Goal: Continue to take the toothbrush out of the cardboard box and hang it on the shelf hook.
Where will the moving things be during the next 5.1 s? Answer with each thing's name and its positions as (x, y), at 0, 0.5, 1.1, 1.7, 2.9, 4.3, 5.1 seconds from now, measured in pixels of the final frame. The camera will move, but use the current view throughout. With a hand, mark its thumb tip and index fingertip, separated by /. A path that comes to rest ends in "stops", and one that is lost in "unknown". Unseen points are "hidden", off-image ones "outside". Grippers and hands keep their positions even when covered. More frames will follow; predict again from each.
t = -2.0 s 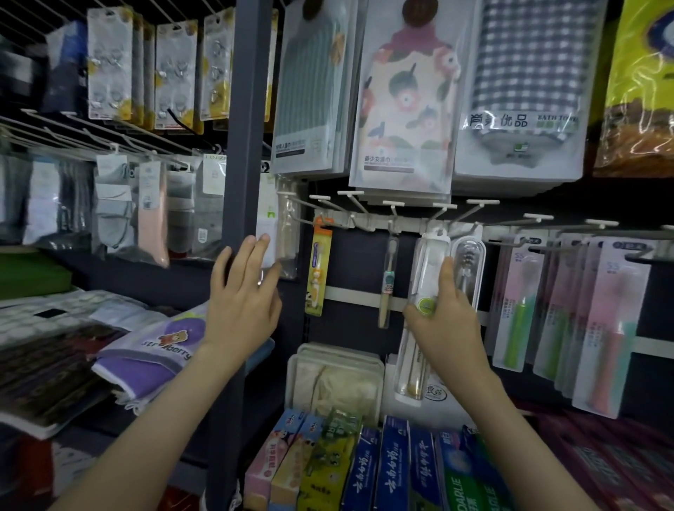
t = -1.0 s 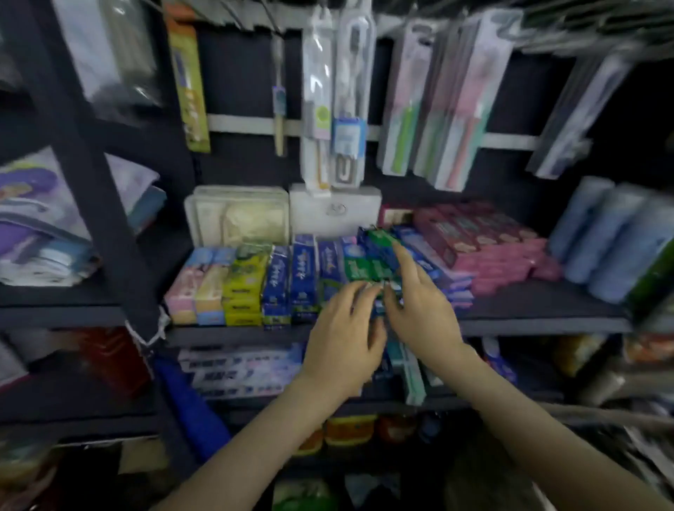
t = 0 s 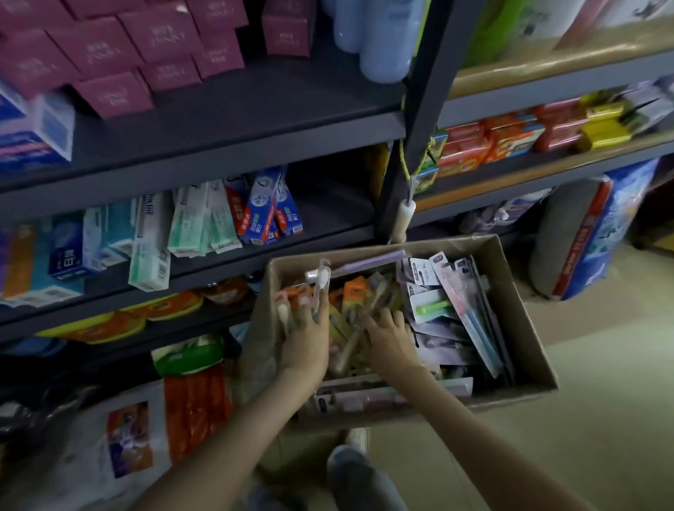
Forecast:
slim beige toothbrush in clear case: hidden (364, 293) outside hidden hidden hidden hidden
slim gray toothbrush in clear case: (320, 295) (317, 308) outside hidden hidden hidden hidden
left hand: (315, 330)/(320, 282) (318, 335)/(309, 285) outside unknown
right hand: (364, 327)/(363, 301) (346, 333)/(355, 294) outside unknown

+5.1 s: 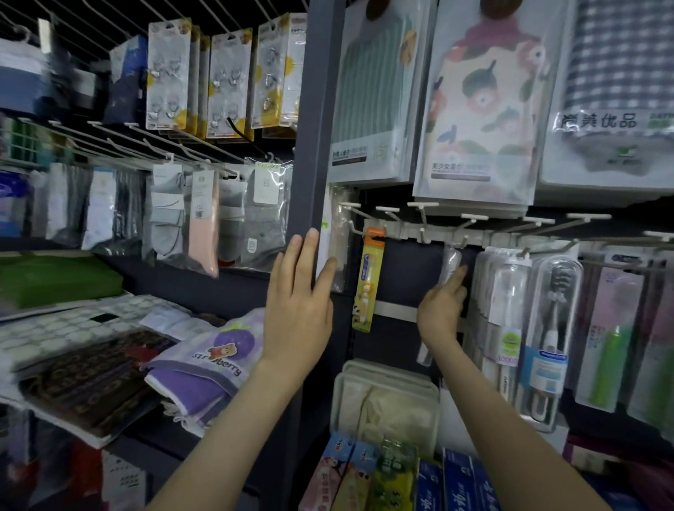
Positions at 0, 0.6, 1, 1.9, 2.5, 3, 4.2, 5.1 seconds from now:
slim pink toothbrush in clear case: hidden hidden hidden outside hidden outside outside (382, 318)
slim beige toothbrush in clear case: hidden hidden hidden outside outside outside outside (437, 304)
left hand: (313, 287)/(326, 258) (320, 307)/(325, 261) outside unknown
right hand: (441, 288)/(469, 267) (430, 351)/(440, 314) outside unknown

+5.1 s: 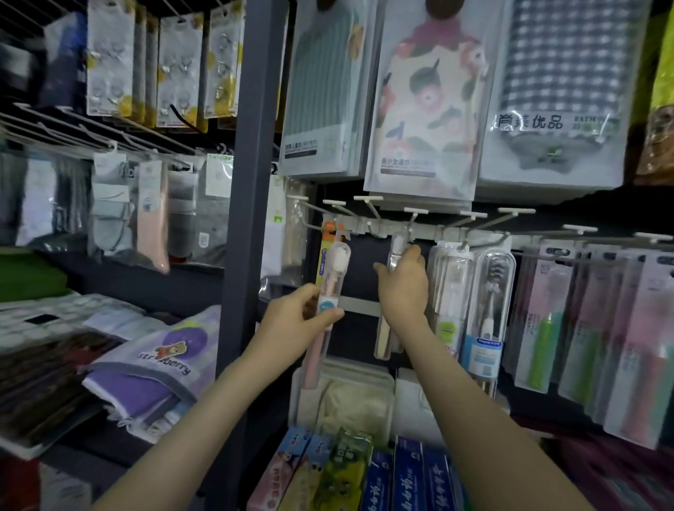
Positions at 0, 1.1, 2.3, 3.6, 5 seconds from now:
slim pink toothbrush in clear case: (326, 311) (347, 320) (398, 310) hidden hidden
slim beige toothbrush in clear case: (390, 297) (403, 268) hidden hidden hidden
left hand: (341, 308)/(334, 306) (359, 323)/(355, 302) (274, 299)/(278, 264) outside outside
right hand: (380, 263)/(408, 249) (344, 290)/(358, 276) (399, 373)/(414, 347) unknown

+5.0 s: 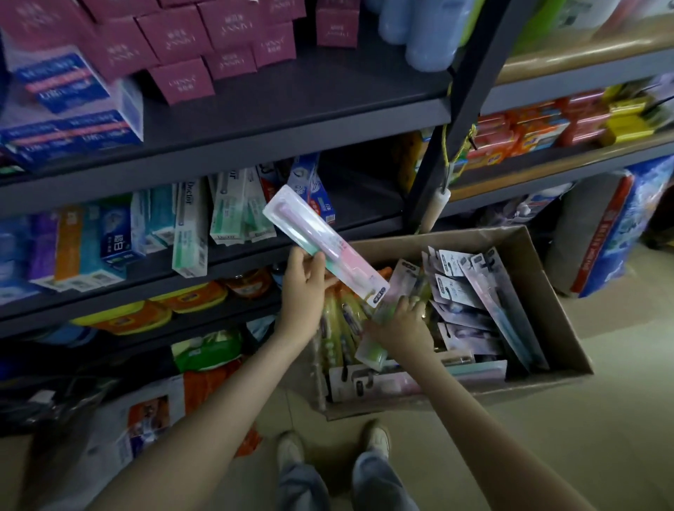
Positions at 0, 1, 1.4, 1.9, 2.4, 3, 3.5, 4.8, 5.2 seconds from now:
pastel carded pale toothbrush: (325, 245) (291, 328) (280, 327) (286, 326) (308, 327) (295, 295) outside hidden hidden
pastel carded green toothbrush: (388, 314) (386, 320) (395, 303) (380, 307) (400, 337) (411, 282) hidden hidden hidden
left hand: (322, 252)/(327, 246) (289, 365)/(286, 319) (290, 335)/(267, 317) (299, 337)/(274, 317) (323, 329)/(296, 309) (329, 290)/(286, 260) outside unknown
right hand: (361, 321)/(404, 295) (350, 293)/(344, 276) (366, 320)/(388, 287) (368, 339)/(388, 281) (395, 338)/(384, 327) (407, 263)/(391, 229) unknown

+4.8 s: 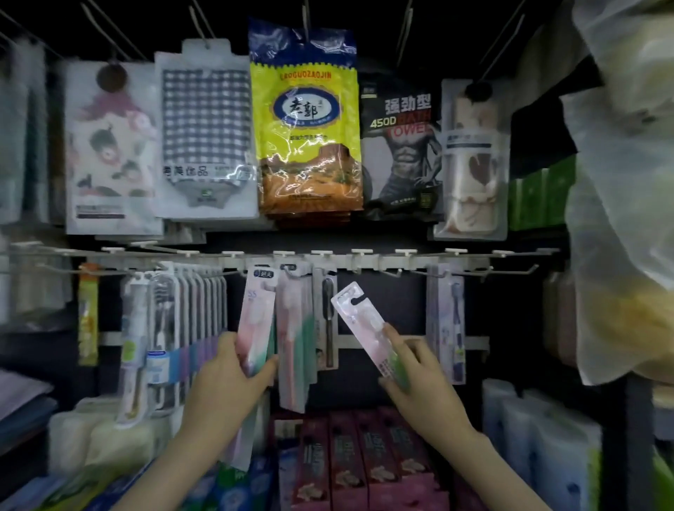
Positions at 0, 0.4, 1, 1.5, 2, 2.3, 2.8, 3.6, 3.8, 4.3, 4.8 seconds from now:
pastel carded pale toothbrush: (250, 363) (207, 366) (125, 353) (130, 350) (136, 358) (180, 349) (223, 355) (253, 329) (239, 326) hidden hidden
pastel carded green toothbrush: (381, 348) (278, 346) (182, 344) (195, 327) (76, 342) (76, 342) (76, 342) (76, 342) hidden hidden hidden
left hand: (274, 349)/(244, 355) (236, 351)/(206, 355) (154, 346)/(120, 349) (152, 343)/(122, 344) (159, 356)/(128, 346) (197, 380)/(171, 328) (213, 390)/(207, 340) (186, 347)/(169, 303) (197, 385)/(189, 339) outside outside
right hand: (379, 375)/(387, 318) (306, 381)/(311, 321) (227, 375)/(247, 321) (236, 338)/(265, 302) (176, 338)/(190, 301) (182, 350)/(189, 309) (205, 339)/(247, 286) (240, 318)/(270, 297) (224, 351)/(260, 316) outside unknown

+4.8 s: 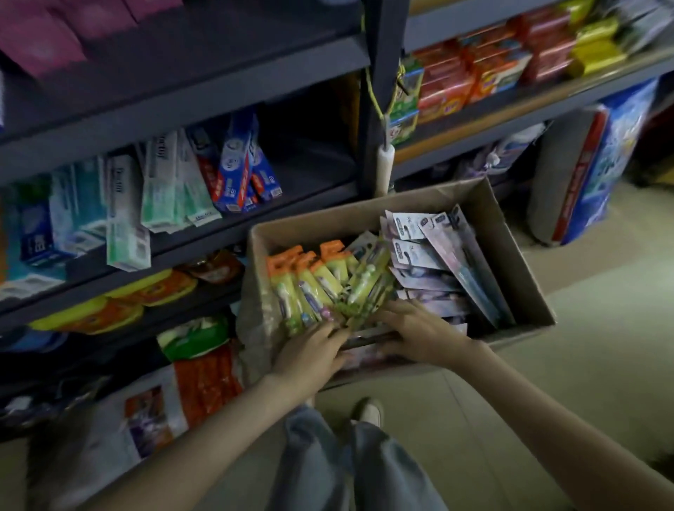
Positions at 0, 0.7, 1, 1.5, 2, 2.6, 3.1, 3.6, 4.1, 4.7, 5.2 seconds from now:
pink and teal carded toothbrush: (371, 354) (372, 307) (337, 277) (267, 289) (276, 325) (323, 368) (339, 297) (326, 289) (105, 175) hidden hidden
white carded brown toothbrush: (369, 335) (369, 335) (369, 335) (359, 315) (430, 269) (298, 276) (268, 375) (232, 364) (50, 265) hidden hidden
left hand: (354, 348)/(352, 321) (342, 303)/(354, 273) (309, 330)/(301, 288) (271, 315)/(247, 284) (268, 324)/(272, 286) (316, 279)/(295, 277) (277, 347)/(275, 358) (252, 354)/(219, 353) (77, 232)/(15, 256) unknown
right hand: (383, 349)/(373, 321) (367, 283)/(366, 283) (375, 298)/(387, 245) (359, 325)/(357, 296) (420, 297)/(440, 270) (313, 340)/(311, 282) (341, 303)/(355, 267) (347, 304)/(348, 261) (225, 209)/(228, 100) unknown

